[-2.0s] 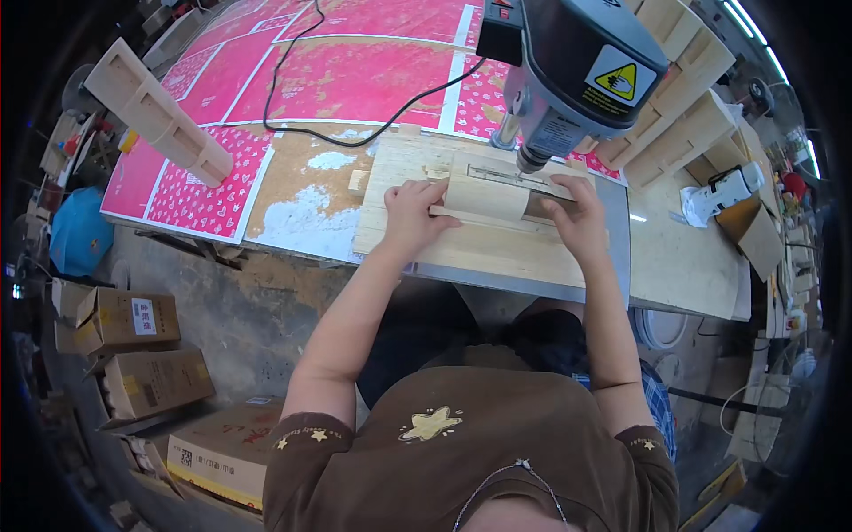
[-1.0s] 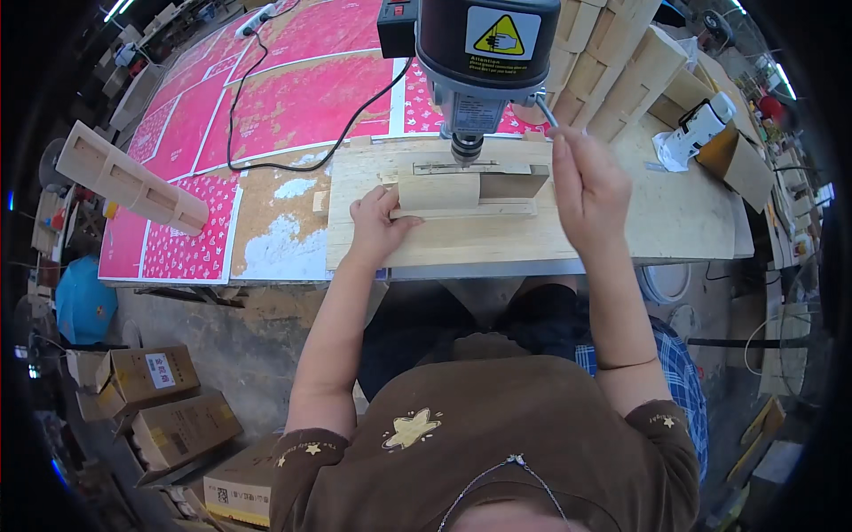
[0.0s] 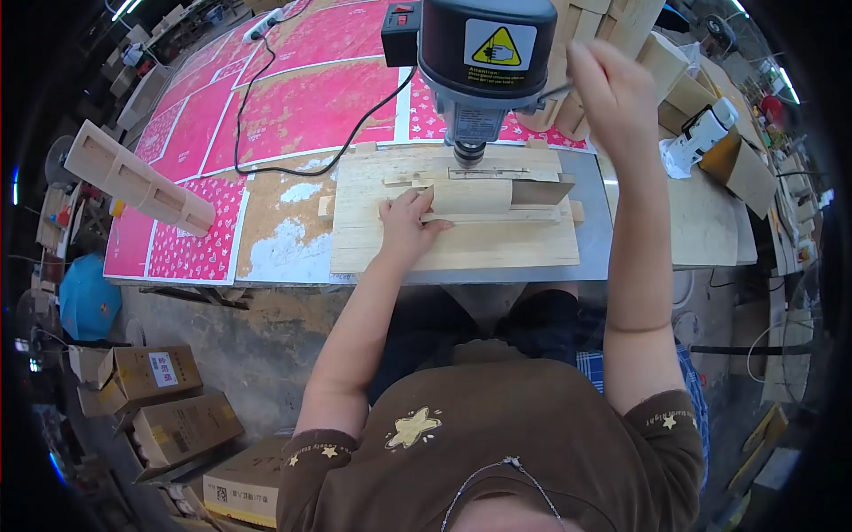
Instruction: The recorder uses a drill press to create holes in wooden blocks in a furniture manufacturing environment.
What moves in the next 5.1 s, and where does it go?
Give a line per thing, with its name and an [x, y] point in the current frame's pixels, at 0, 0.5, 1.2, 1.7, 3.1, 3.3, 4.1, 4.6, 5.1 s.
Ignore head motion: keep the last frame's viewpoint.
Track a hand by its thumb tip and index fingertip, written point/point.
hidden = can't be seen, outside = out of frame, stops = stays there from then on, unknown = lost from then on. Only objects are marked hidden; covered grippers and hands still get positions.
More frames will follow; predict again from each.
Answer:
slotted wooden cylinder: [471, 193] [475, 192] [474, 191] [333, 235] [418, 256] [455, 239] [470, 187] [449, 194] [446, 196]
wooden drilling jig: [513, 201] [514, 202] [516, 200] [484, 243] [489, 257] [503, 241] [507, 199] [493, 201] [489, 202]
drill press feed lever with red knob: [566, 88] [545, 146] [564, 45] [564, 45] [564, 45] [564, 45] [570, 39] [573, 36] [548, 126]
left hand: [447, 227]/[439, 191] [451, 227]/[442, 189] [457, 218]/[442, 193] [319, 237]/[313, 240] [389, 238]/[389, 258] [430, 231]/[428, 242] [450, 236]/[432, 191] [426, 228]/[417, 198] [422, 228]/[414, 199]
right hand: [572, 49]/[572, 59] [531, 178]/[529, 169] [530, 145]/[539, 133] [530, 235]/[538, 216] [537, 247]/[531, 227] [528, 235]/[524, 213] [525, 189]/[526, 167] [590, 25]/[591, 10] [569, 143]/[568, 147]

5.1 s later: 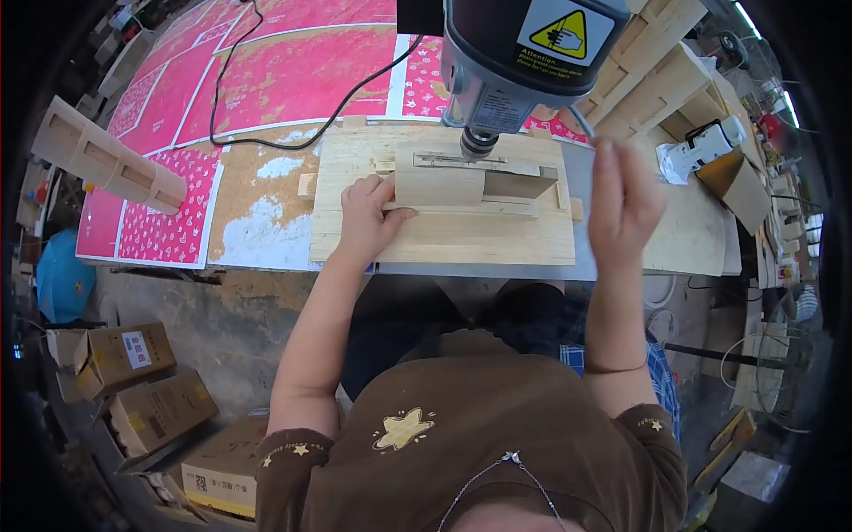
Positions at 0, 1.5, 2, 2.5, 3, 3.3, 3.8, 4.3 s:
slotted wooden cylinder: [439, 180] [472, 184] [471, 179] [461, 186] [360, 221] [386, 235] [471, 190] [437, 176]
wooden drilling jig: [486, 190] [513, 194] [515, 191] [511, 196] [469, 233] [475, 236] [511, 198] [485, 189]
drill press feed lever with red knob: [584, 128] [563, 147] [617, 33] [611, 42] stops
left hand: [411, 213]/[404, 181] [442, 214]/[435, 184] [443, 209]/[436, 179] [437, 213]/[428, 187] [330, 210]/[325, 230] [358, 214]/[356, 238] [440, 221]/[425, 198] [411, 210]/[404, 184]
right hand: [597, 147]/[594, 151] [540, 181]/[540, 177] outside/[606, 6] [522, 189]/[535, 173] [511, 220]/[524, 203] [516, 227]/[527, 210] [529, 200]/[535, 177] [525, 160]/[535, 131]

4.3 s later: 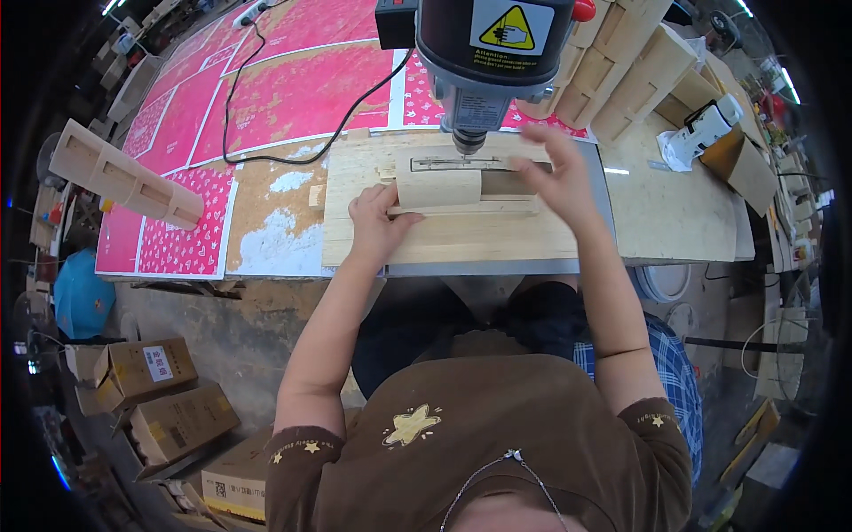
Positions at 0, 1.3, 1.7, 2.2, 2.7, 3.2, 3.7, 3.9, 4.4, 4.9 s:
slotted wooden cylinder: [438, 181] [442, 181] [470, 181] [472, 181] [467, 182] [466, 185] [387, 238] [403, 233] [275, 224] [197, 210]
wooden drilling jig: [485, 190] [488, 190] [513, 190] [512, 192] [510, 192] [511, 194] [477, 231] [485, 235] stops
drill press feed lever with red knob: [572, 31] [557, 131] [570, 37] [549, 135] [571, 54] [580, 29] stops
left hand: [415, 215]/[407, 190] [416, 216]/[410, 191] [441, 217]/[432, 179] [443, 214]/[435, 182] [442, 218]/[432, 187] [441, 210]/[427, 190] [359, 225]/[355, 240] [375, 218]/[372, 238] [280, 238]/[256, 232] [203, 211]/[185, 207]
right hand: [517, 157]/[523, 128] [549, 161]/[551, 162] outside/[570, 3] [530, 174]/[530, 170] [575, 6]/[577, 18] [527, 185]/[530, 163] [520, 216]/[522, 195] [533, 226]/[535, 205] stops

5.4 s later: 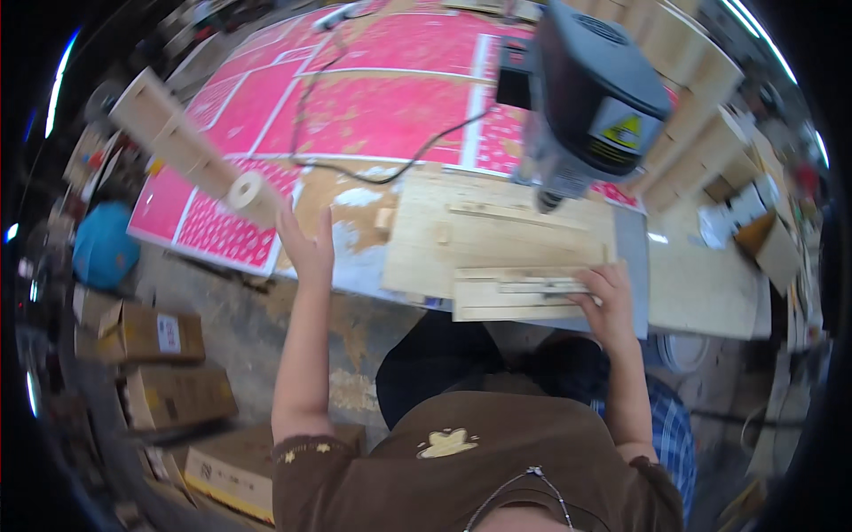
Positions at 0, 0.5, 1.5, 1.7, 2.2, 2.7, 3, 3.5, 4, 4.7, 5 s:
slotted wooden cylinder: [723, 138] [723, 138] [622, 267] [552, 290] [448, 284] [497, 282] [527, 259] [504, 232] stops
wooden drilling jig: [527, 294] [537, 277] [656, 265] [656, 265] [523, 278] [536, 284] [561, 266] [542, 244] stops
drill press feed lever with red knob: [667, 106] [667, 106] [667, 106] [667, 106] [667, 106] [667, 106] [667, 106] [667, 106] [659, 105] [607, 205] [641, 176]
left hand: [327, 213]/[288, 197] [486, 305]/[489, 284] [547, 304]/[526, 223] [495, 290]/[464, 227] [417, 259]/[394, 239] [471, 256]/[448, 239] [506, 269]/[483, 235] [481, 262]/[472, 225] [475, 262]/[471, 231] stops
right hand: [574, 296]/[579, 277] [605, 241]/[619, 213] [591, 329]/[665, 232] [543, 343]/[579, 236] [566, 269]/[578, 250] [563, 284]/[574, 261] [573, 267]/[585, 246] [556, 237]/[566, 216] [647, 61]/[639, 72] [585, 235]/[584, 228] [651, 153]/[652, 174]

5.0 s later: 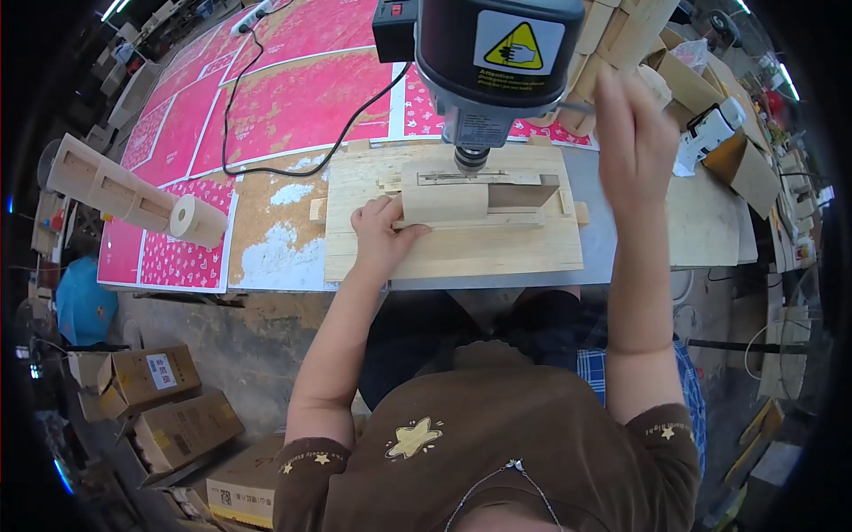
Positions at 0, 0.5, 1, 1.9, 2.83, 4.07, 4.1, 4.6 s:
slotted wooden cylinder: [445, 197] [473, 194] [474, 196] [415, 216] [468, 234] [446, 195] stops
wooden drilling jig: [490, 203] [517, 202] [516, 204] [491, 217] [511, 239] [491, 203] stops
drill press feed lever with red knob: [582, 108] [574, 115] [559, 149] [578, 37] [578, 37] [588, 76] [589, 85] [553, 146]
left hand: [426, 233]/[415, 203] [452, 229]/[438, 195] [452, 228]/[438, 198] [393, 241]/[385, 222] [437, 218]/[434, 235] [421, 231]/[414, 201] stops
right hand: [592, 80]/[597, 104] [590, 107]/[597, 126] [550, 184]/[548, 183] [532, 209]/[537, 190] [528, 232]/[531, 208] [590, 25]/[593, 37] [595, 38]/[602, 54] [536, 180]/[535, 181]

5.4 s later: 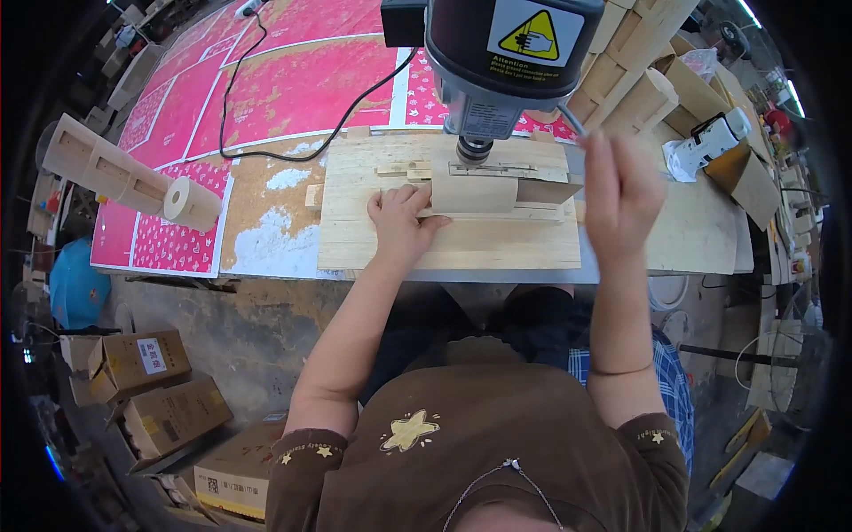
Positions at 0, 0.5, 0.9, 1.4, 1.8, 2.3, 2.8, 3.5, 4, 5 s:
slotted wooden cylinder: [474, 189] [475, 186] [476, 185] [418, 213] [306, 238] [386, 239] [456, 238] [446, 182] [446, 184] [454, 186]
wooden drilling jig: [516, 198] [518, 196] [519, 196] [483, 231] [493, 246] [477, 247] [506, 243] [490, 193] [492, 196] [499, 196]
drill press feed lever with red knob: [575, 125] [585, 131] [601, 35] [604, 37] [604, 37] [604, 37] [604, 37] [604, 37] [606, 52] [595, 77]
left hand: [445, 219]/[436, 193] [446, 218]/[438, 194] [458, 217]/[445, 189] [394, 236]/[382, 219] [281, 248]/[284, 235] [363, 220]/[356, 241] [424, 213]/[425, 235] [423, 220]/[412, 183] [424, 219]/[413, 187] [429, 219]/[419, 193]
right hand: [591, 138]/[594, 164] [587, 149]/[587, 162] [584, 29]/[579, 24] [525, 215]/[537, 197] [544, 243]/[550, 223] [524, 235]/[526, 215] [518, 238]/[520, 215] [522, 184]/[528, 152] outside/[601, 17] [609, 27]/[607, 43]

